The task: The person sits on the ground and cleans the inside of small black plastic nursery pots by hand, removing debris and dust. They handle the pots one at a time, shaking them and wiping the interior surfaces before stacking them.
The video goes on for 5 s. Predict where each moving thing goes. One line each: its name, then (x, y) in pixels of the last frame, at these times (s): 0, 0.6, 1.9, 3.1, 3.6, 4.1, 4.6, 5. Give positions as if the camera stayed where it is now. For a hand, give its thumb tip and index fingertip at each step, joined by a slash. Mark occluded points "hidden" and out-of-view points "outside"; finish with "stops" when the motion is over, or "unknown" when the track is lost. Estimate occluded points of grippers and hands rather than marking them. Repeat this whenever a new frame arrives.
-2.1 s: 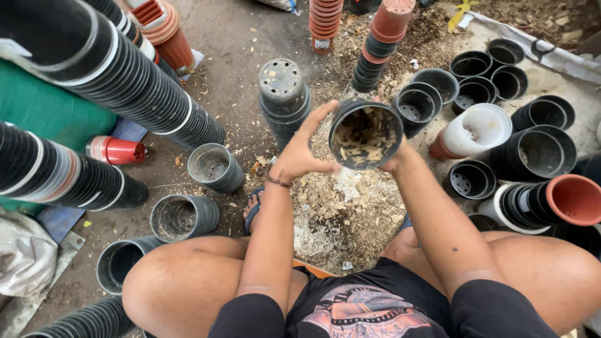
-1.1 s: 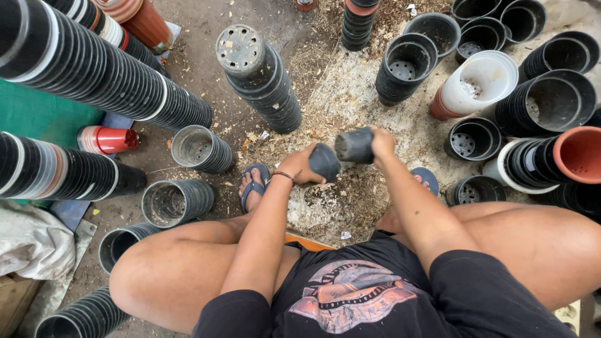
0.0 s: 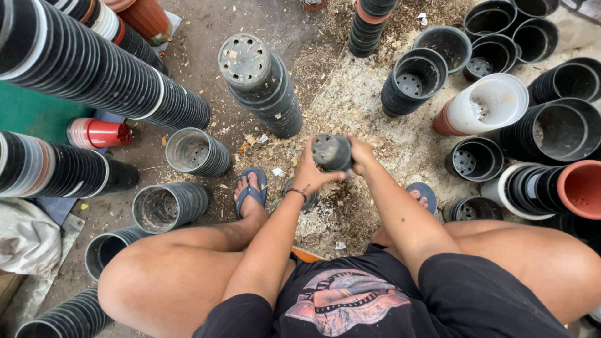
small black plastic pot: (332, 152) (322, 161) (329, 143) (348, 148) (327, 136) (323, 144) (333, 139) (151, 180)
left hand: (343, 174)/(313, 135) (314, 137)/(323, 149) (331, 96)/(332, 94) (349, 118)/(340, 118) (342, 130)/(335, 105) (311, 111)/(320, 110) (321, 116)/(322, 102) (127, 166)/(110, 138)
right hand: (352, 134)/(341, 141) (317, 195)/(320, 160) (312, 188)/(305, 156) (349, 156)/(338, 136) (359, 130)/(371, 109) (340, 159)/(332, 125) (344, 120)/(342, 113) (343, 115)/(334, 102)

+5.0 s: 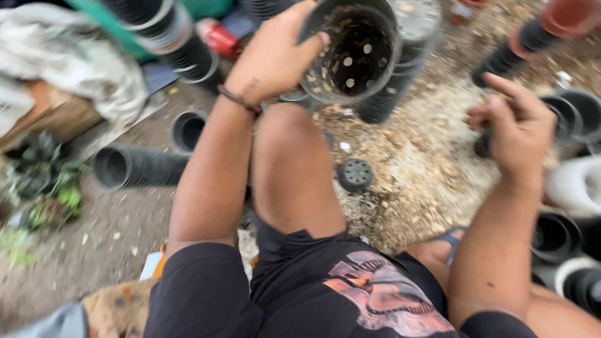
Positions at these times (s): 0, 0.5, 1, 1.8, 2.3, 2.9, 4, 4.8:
small black plastic pot: (349, 52) (229, 155) (238, 173) hidden hidden hidden hidden hidden
small black plastic pot: (355, 175) hidden hidden (373, 150) (398, 134) (394, 128) (387, 121) (383, 135)
left hand: (324, 36)/(328, 4) (211, 156)/(211, 161) (226, 148)/(228, 151) (379, 119)/(374, 102) (405, 102)/(400, 121) (411, 101)/(401, 113) (400, 85)/(388, 111) (390, 103)/(386, 107)
right hand: (494, 97)/(489, 83) (447, 119)/(444, 112) (393, 154)/(399, 137) (396, 133)/(382, 134) (448, 113)/(438, 121) (360, 168)/(374, 149) (360, 153)/(368, 132) (378, 143)/(375, 128)

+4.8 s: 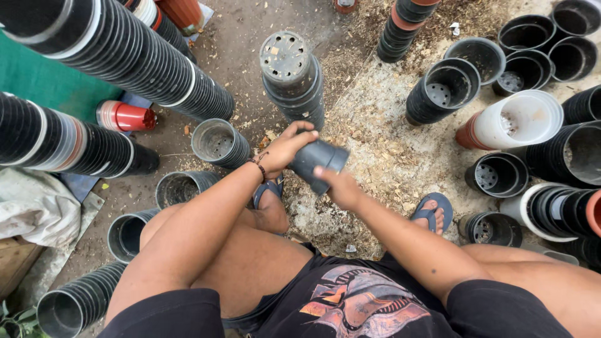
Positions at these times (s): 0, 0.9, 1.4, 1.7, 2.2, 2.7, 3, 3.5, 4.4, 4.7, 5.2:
small black plastic pot: (318, 164) (308, 151) (306, 151) (301, 146) (318, 153) (330, 153) (334, 151) (363, 135) (481, 65) (452, 91) (452, 91)
small dusty black plastic pot: (285, 59) (285, 59) (285, 59) (285, 59) (285, 59) (285, 59) (285, 59) (285, 59) (285, 59) (285, 59) (299, 59)
left hand: (311, 132)/(313, 131) (305, 123)/(313, 141) (298, 119)/(307, 136) (295, 112)/(304, 128) (319, 145)/(309, 116) (330, 162)/(324, 123) (335, 168)/(331, 130) (336, 151)/(328, 106) (340, 142)/(328, 144) (271, 81)/(262, 63) (305, 114)/(277, 54)
right hand: (316, 174)/(311, 157) (349, 140)/(333, 132) (334, 157)/(326, 141) (336, 171)/(321, 146) (352, 142)/(349, 130) (360, 127)/(348, 141) (348, 139)/(339, 147) (396, 107)/(375, 112) (468, 83)/(477, 85) (419, 96)/(437, 72) (286, 87)/(305, 27)

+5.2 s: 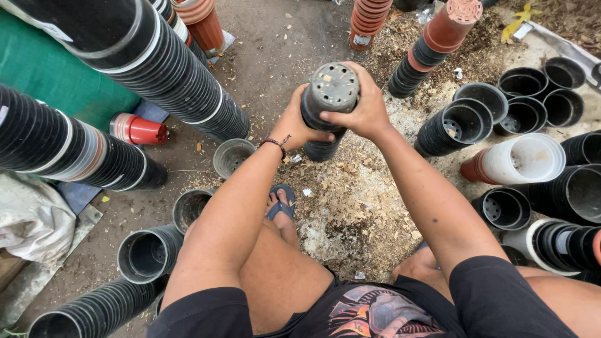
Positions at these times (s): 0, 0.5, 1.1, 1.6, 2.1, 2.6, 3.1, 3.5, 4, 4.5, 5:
small dusty black plastic pot: (334, 89) (365, 59) (428, 138) (378, 185) (378, 190) (378, 190) (390, 197) (418, 189) (442, 204) (432, 204) (461, 200)
short stack of black pots: (324, 112) (331, 98) (395, 160) (366, 190) (369, 197) (369, 197) (381, 206) (394, 199) (406, 208) (398, 217) (384, 212)
stack of black pots with drainage holes: (320, 147) (317, 149) (319, 125) (316, 134) (337, 138) (340, 133) stops
left hand: (332, 139)/(307, 83) (313, 152)/(293, 96) (286, 113)/(285, 121) (288, 126)/(310, 133) (310, 136)/(317, 140) (305, 109)/(300, 110) (331, 108)/(311, 89) (404, 153)/(394, 146) (418, 235)/(405, 181) (412, 232)/(399, 186) (393, 226)/(379, 198)
right hand: (321, 115)/(342, 61) (357, 81)/(381, 35) (408, 151)/(438, 122) (368, 185)/(390, 147) (327, 149)/(332, 104) (353, 153)/(371, 102) (380, 212)/(378, 172) (407, 199)/(414, 163) (446, 186)/(440, 181) (438, 193)/(432, 188) (490, 179)/(464, 175)

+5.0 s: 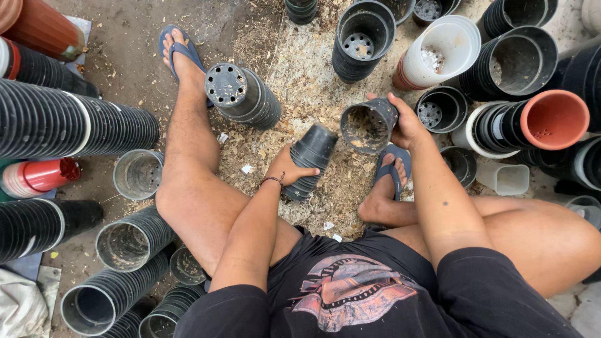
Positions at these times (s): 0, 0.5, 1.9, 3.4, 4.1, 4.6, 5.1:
small dusty black plastic pot: (368, 126) (345, 130) (330, 142) (315, 127) (313, 118) (311, 144) (315, 129)
short stack of black pots: (309, 162) (298, 148) (295, 173) stops
left hand: (316, 175)/(300, 150) (312, 161)/(274, 131) (321, 127)/(321, 117) (298, 114)/(296, 104) (288, 110)/(298, 100) (299, 118)/(303, 119) (322, 127)/(308, 96)
right hand: (390, 93)/(368, 95) (337, 131)/(346, 107) (353, 106)/(356, 107) (325, 126)/(315, 112) (311, 139)/(306, 127) (315, 177)/(316, 153) (345, 141)/(344, 111)

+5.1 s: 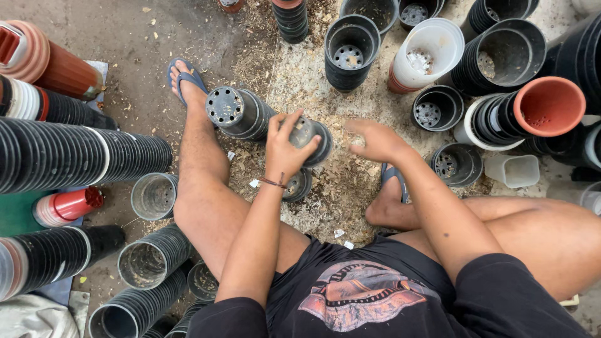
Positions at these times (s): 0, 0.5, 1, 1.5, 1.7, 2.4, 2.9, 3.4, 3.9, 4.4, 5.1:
small knife with yellow-green handle: hidden hidden hidden hidden hidden (510, 220) (558, 207) (357, 147) (347, 145) stops
left hand: (316, 138)/(299, 110) (315, 132)/(304, 112) (278, 118)/(299, 117) (275, 116)/(295, 114) (278, 112)/(304, 111) (271, 116)/(299, 109) (277, 121)/(308, 111) (276, 121)/(304, 116) (280, 119)/(303, 116) (288, 119)/(306, 117) (284, 121)/(310, 116)
right hand: (341, 148)/(338, 120) (330, 134)/(329, 110) (330, 126)/(323, 113) (333, 127)/(325, 110) (369, 121)/(370, 113) (507, 240)/(513, 245) (554, 216)/(556, 218) (365, 161)/(368, 149) (354, 159)/(355, 151) (346, 158)/(354, 155) (346, 158)/(353, 155)

